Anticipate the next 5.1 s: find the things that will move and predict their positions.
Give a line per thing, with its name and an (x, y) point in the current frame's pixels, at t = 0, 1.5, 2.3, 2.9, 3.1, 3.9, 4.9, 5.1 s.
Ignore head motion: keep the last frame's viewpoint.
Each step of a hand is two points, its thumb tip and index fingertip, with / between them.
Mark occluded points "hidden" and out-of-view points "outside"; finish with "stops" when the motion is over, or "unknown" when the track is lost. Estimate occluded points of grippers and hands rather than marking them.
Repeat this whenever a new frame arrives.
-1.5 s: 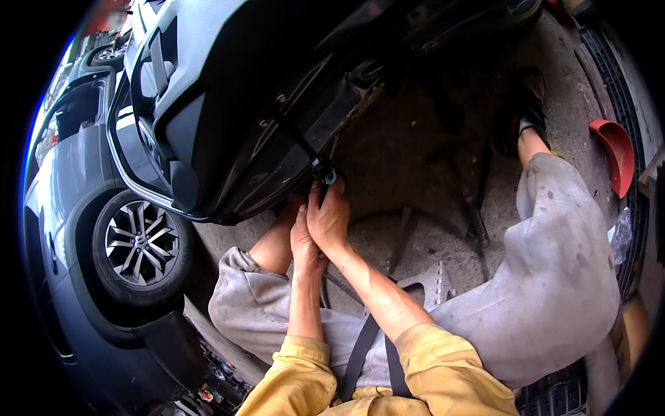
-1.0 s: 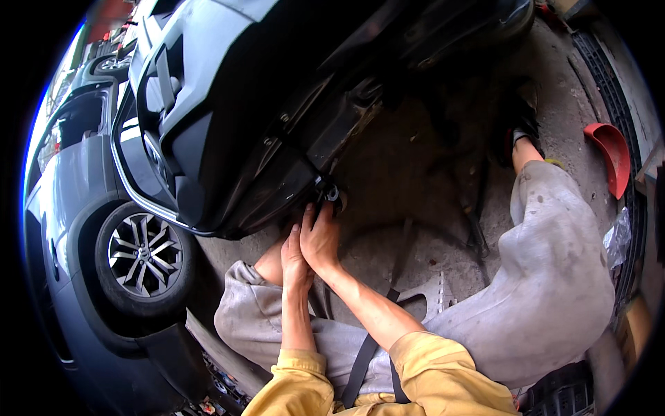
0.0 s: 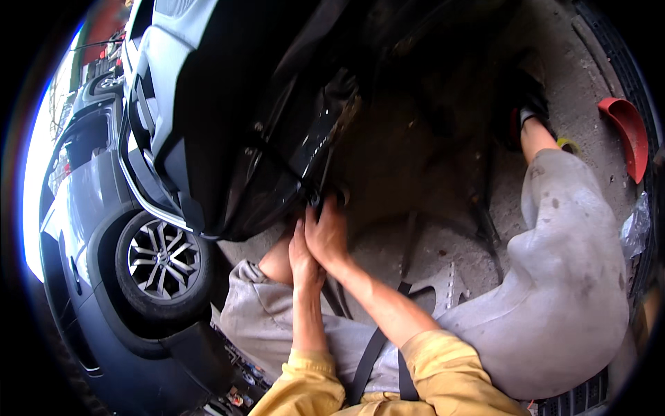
left hand: (296, 227)/(311, 219) (290, 216)/(310, 219) (312, 195)/(328, 192) (288, 232)/(304, 224) (290, 230)/(307, 225) (280, 232)/(302, 228) (284, 224)/(308, 235) (277, 226)/(299, 225)
right hand: (312, 202)/(319, 194) (304, 197)/(316, 187) (327, 171)/(336, 169) (299, 211)/(310, 202) (303, 208)/(312, 202) (295, 213)/(307, 208) (299, 201)/(309, 200) (291, 211)/(304, 206)

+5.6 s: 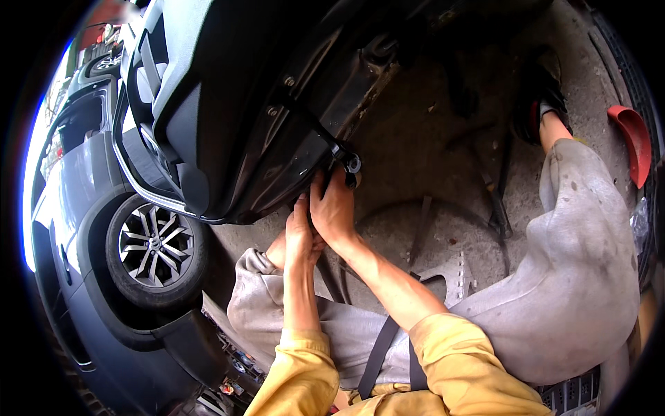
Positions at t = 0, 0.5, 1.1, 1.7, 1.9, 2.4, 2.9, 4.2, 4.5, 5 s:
teal-handled screwdriver: hidden hidden (345, 164) (385, 134) (387, 125) (375, 137) (388, 102) (446, 149) (523, 116) (554, 62)
left hand: (299, 194)/(319, 207) (293, 205)/(311, 201) (310, 206)/(323, 197) (340, 154)/(348, 148) (302, 124)/(309, 128) (329, 98)/(330, 106) (327, 106)/(324, 111) (432, 94)/(437, 74) (362, 116)/(385, 96) (366, 143)/(381, 106)
right hand: (317, 172)/(327, 170) (309, 186)/(326, 178) (332, 183)/(343, 175) (381, 138)/(391, 113) (380, 129)/(393, 105) (370, 129)/(385, 115) (368, 130)/(377, 117) (435, 162)/(442, 163) (521, 125)/(524, 119) (571, 63)/(565, 59)

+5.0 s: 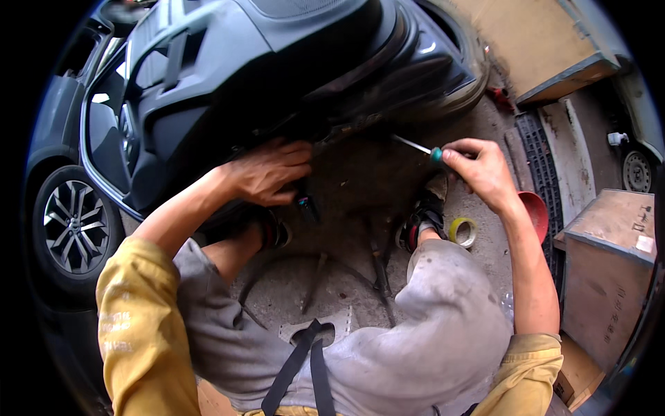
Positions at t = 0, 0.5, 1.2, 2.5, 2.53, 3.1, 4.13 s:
teal-handled screwdriver: (435, 154) (387, 123) (415, 123) (382, 147) (380, 152) (374, 159) (368, 160)
left hand: (288, 194)/(307, 170) (298, 189)/(284, 186) (300, 181)/(284, 182) (315, 183)/(292, 182) (313, 184)/(291, 183) (308, 188)/(286, 188) (313, 184)/(285, 186)
right hand: (446, 154)/(446, 152) (401, 112)/(405, 108) (405, 117)/(407, 111) (379, 168)/(387, 146) (377, 171)/(385, 148) (371, 170)/(383, 151) (358, 173)/(373, 155)

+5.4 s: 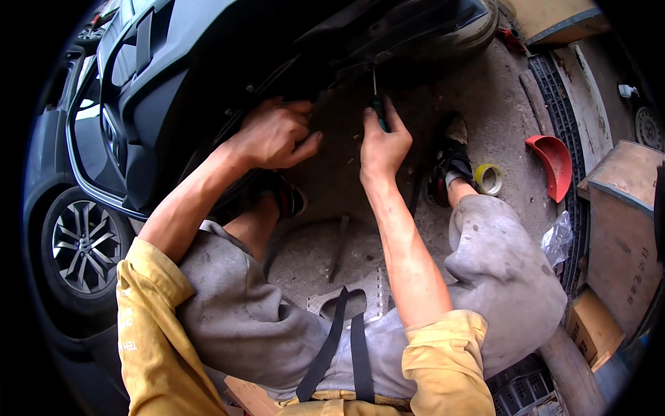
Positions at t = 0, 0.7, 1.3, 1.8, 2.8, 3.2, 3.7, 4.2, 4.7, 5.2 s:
teal-handled screwdriver: (377, 104) (390, 107) (392, 103) (407, 56) (433, 55) (437, 54) (434, 54) (432, 55) (436, 57) (413, 67)
left hand: (314, 135)/(287, 143) (315, 136)/(285, 144) (310, 136)/(280, 144) (308, 142)/(285, 147) (301, 149)/(289, 149) stops
right hand: (373, 110)/(389, 94) (388, 115)/(396, 92) (393, 111)/(400, 88) (416, 30)/(429, 37) (473, 40)/(468, 35) (476, 40)/(468, 38) (476, 41)/(473, 42) (471, 36)/(462, 37) (474, 46)/(467, 42) (451, 50)/(448, 45)

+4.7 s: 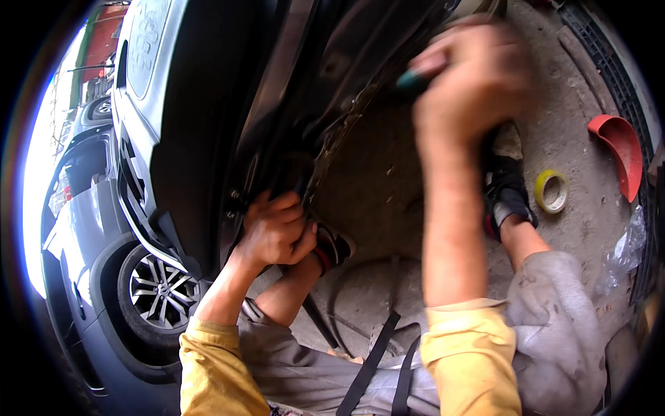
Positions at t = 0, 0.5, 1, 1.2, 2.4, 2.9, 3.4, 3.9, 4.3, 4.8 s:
teal-handled screwdriver: (410, 81) (383, 111) (404, 83) (398, 86) (404, 85) (383, 119) (404, 87) (385, 109) (367, 113) (376, 115)
right hand: (459, 37)/(446, 37) (431, 57)/(422, 54) (453, 34)/(447, 26) (444, 28)/(438, 21) (436, 40)/(423, 40) (423, 62)/(411, 65) (433, 45)/(425, 37) (400, 65)/(390, 69) (399, 52)/(386, 59) (405, 65)/(395, 70)

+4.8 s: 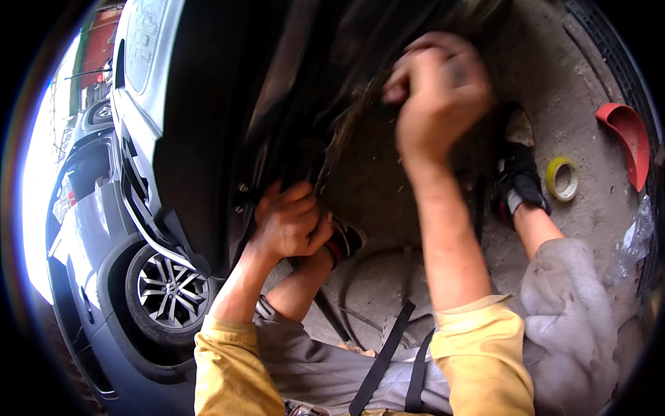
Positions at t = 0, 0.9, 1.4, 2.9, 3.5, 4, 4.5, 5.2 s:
teal-handled screwdriver: (391, 99) (386, 95) (382, 122) (372, 104) (381, 103) (375, 120) (349, 150) (345, 159)
right hand: (419, 48)/(409, 52) (413, 43)/(398, 44) (382, 95)/(377, 91) (359, 75)/(352, 74) (364, 78)/(359, 77) (366, 92)/(358, 87) (341, 128)/(338, 120) (340, 140)/(338, 131)

